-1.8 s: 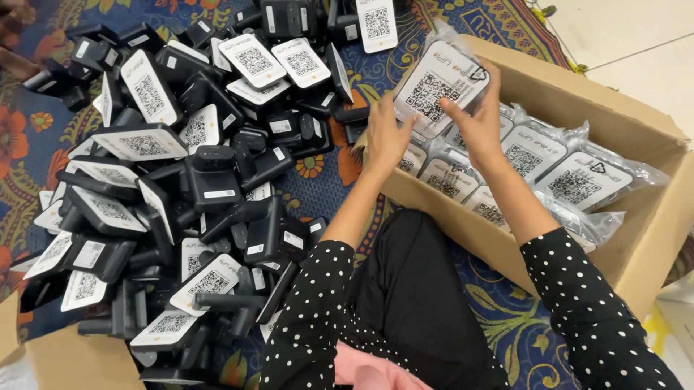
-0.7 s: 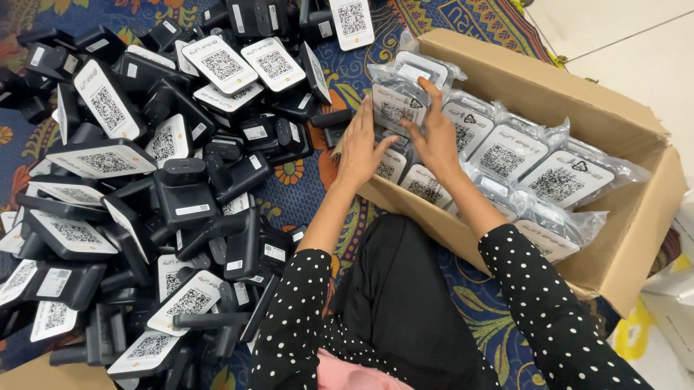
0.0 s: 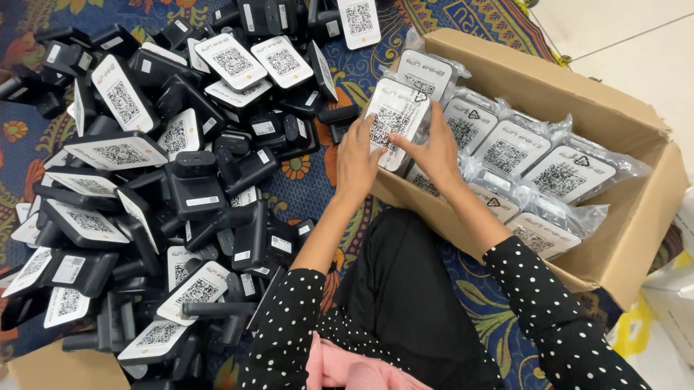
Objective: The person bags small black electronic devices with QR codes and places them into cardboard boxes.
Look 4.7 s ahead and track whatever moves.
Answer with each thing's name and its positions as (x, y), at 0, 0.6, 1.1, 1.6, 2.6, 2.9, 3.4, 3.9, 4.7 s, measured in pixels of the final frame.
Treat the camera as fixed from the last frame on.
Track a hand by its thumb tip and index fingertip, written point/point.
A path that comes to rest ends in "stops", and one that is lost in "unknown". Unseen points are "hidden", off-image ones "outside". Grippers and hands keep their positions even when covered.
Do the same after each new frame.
bagged QR code device: (395, 119) (393, 119) (401, 111) (404, 112) (463, 126) (377, 100) (365, 114) (345, 113) (373, 120)
bagged QR code device: (424, 76) (424, 76) (424, 76) (424, 76) (424, 76) (425, 103) (413, 107) (420, 93) (415, 120)
left hand: (384, 150)/(369, 116) (391, 151)/(365, 108) (419, 137)/(384, 93) (419, 147)/(384, 104) (452, 164)/(460, 117) (394, 131)/(363, 99) (385, 138)/(353, 110) (371, 137)/(337, 116) (394, 143)/(362, 120)
right hand: (390, 138)/(427, 103) (415, 119)/(446, 103) (435, 82)/(451, 78) (436, 102)/(452, 80) (496, 82)/(499, 86) (436, 101)/(463, 81) (417, 103)/(448, 57) (440, 80)/(448, 76) (437, 112)/(452, 108)

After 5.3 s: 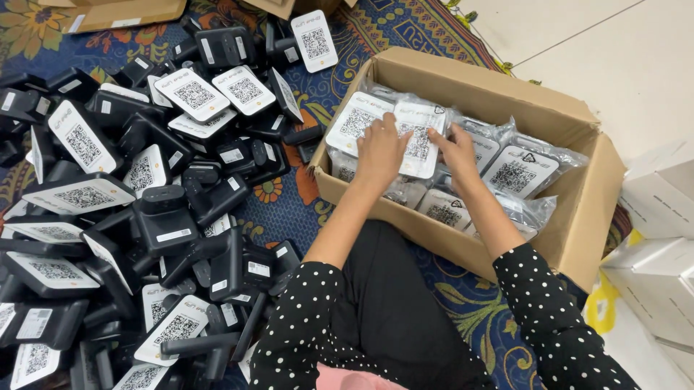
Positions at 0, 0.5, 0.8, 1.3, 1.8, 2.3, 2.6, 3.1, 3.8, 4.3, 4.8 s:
bagged QR code device: (418, 136) (416, 138) (419, 137) (416, 134) (421, 121) (430, 111) (429, 109) (421, 125) stops
bagged QR code device: (358, 122) (372, 117) (375, 114) (376, 114) (377, 106) (380, 97) (377, 103) stops
left hand: (412, 142)/(391, 119) (380, 119)/(352, 101) (365, 111)/(349, 104) (367, 115)/(354, 105) (373, 109)/(346, 96) (375, 140)/(370, 114) (378, 147)/(370, 119) (256, 218)/(235, 195) outside outside outside
right hand: (431, 131)/(429, 130) (438, 130)/(457, 119) (436, 129)/(464, 112) (405, 126)/(413, 107) (393, 130)/(412, 101) (400, 122)/(417, 94) (401, 116)/(417, 88) (286, 207)/(284, 182) outside outside outside

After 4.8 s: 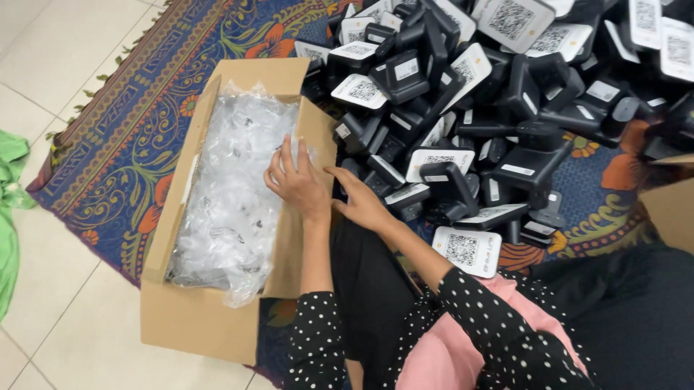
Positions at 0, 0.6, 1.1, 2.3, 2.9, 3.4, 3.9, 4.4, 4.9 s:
black QR code device: (493, 216) (493, 216) (493, 216) (493, 216) (499, 210) (504, 205) (616, 159) (554, 183) (518, 201)
clear plastic bag: (293, 157) (508, 174) (519, 194) (501, 190) (493, 200) (491, 188) (549, 119) (541, 139) (552, 150)
left hand: (306, 156)/(303, 140) (455, 188)/(461, 179) (450, 191)/(457, 182) (465, 194)/(456, 188) (476, 196)/(470, 191) (469, 174)/(467, 167) (498, 116)/(490, 116) (550, 122)/(543, 118) (556, 132)/(567, 121)
right hand: (332, 207)/(325, 170) (525, 198)/(554, 168) (577, 188)/(568, 188) (539, 200)/(535, 195) (489, 222)/(492, 225) (520, 216)/(525, 218) (679, 199)/(664, 172) (626, 205)/(606, 174) (582, 218)/(567, 192)

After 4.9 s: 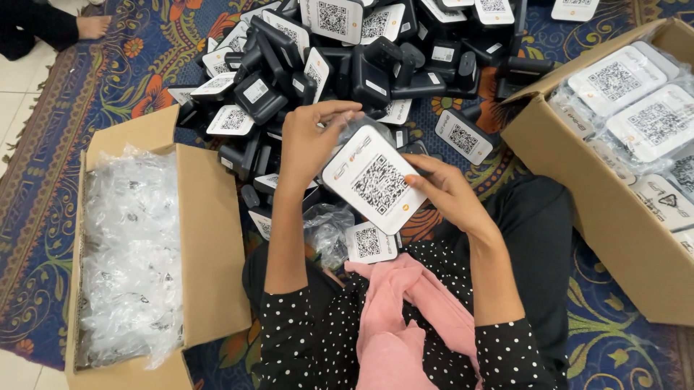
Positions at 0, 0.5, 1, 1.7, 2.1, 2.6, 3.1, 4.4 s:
black QR code device: (374, 178) (392, 163) (382, 143) (393, 173) (405, 177) (410, 214) (409, 198) outside
clear plastic bag: (356, 130) (372, 130) (381, 141) (394, 167) (406, 166) (412, 203) (408, 189) outside
left hand: (349, 115)/(357, 102) (365, 145)/(375, 130) (407, 195)/(422, 170) (372, 140)/(381, 138) (393, 153)/(390, 164) (416, 179)/(415, 160) (407, 196)/(390, 161) (679, 193)/(678, 177)
right hand: (406, 178)/(395, 159) (420, 166)/(409, 162) (406, 172)/(405, 157) (392, 174)/(404, 145) (417, 167)/(417, 165) (427, 166)/(436, 161) (411, 151)/(413, 140) outside

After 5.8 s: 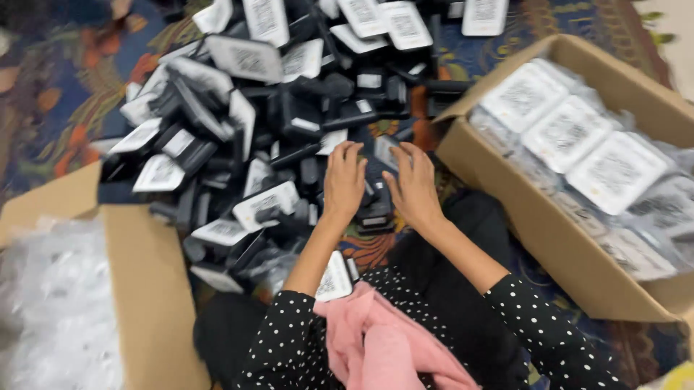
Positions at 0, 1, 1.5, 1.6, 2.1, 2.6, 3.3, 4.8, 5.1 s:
black QR code device: (388, 152) (388, 152) (388, 152) (388, 152) (388, 152) (388, 152) (388, 152) (403, 161) (420, 136)
clear plastic bag: (276, 269) (153, 344) (186, 308) (173, 308) (266, 276) (264, 264) (293, 225) (372, 83) (383, 86)
left hand: (364, 164)/(361, 146) (225, 255)/(224, 248) (240, 241)/(221, 235) (256, 239)/(224, 236) (317, 218)/(297, 203) (277, 207)/(271, 210) (267, 170)/(269, 168) (373, 134)/(374, 124) (365, 122)/(365, 120)
right hand: (386, 175)/(395, 147) (248, 265)/(254, 253) (291, 232)/(298, 226) (299, 214)/(298, 206) (345, 192)/(337, 176) (344, 197)/(361, 200) (359, 188)/(357, 155) (415, 166)/(428, 152) (440, 140)/(433, 140)

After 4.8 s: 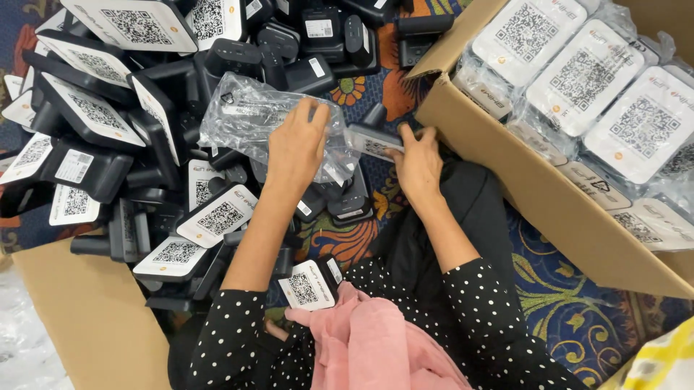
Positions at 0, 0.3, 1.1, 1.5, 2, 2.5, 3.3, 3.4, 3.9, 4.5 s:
black QR code device: (375, 139) (390, 108) (354, 161) (356, 167) (343, 120) (343, 127) (344, 185) (346, 197) (331, 181) (368, 196)
clear plastic bag: (271, 125) (281, 129) (255, 122) (264, 132) (321, 98) (355, 135) (368, 182) (368, 190) (343, 156) (377, 173)
left hand: (325, 129)/(324, 116) (311, 117)/(311, 114) (338, 107)/(332, 106) (336, 137)/(346, 106) (380, 177)/(390, 157) (405, 207)/(413, 198) (381, 185)/(361, 148) (383, 193)/(361, 170) (346, 160)/(336, 143) (362, 143)/(361, 151)
right hand: (388, 150)/(402, 131) (414, 118)/(406, 115) (380, 156)/(371, 144) (366, 161)/(360, 151) (374, 154)/(366, 131) (394, 141)/(373, 130) (386, 140)/(368, 154) (381, 146)/(369, 154) (422, 113)/(405, 100) (386, 134)/(396, 127)

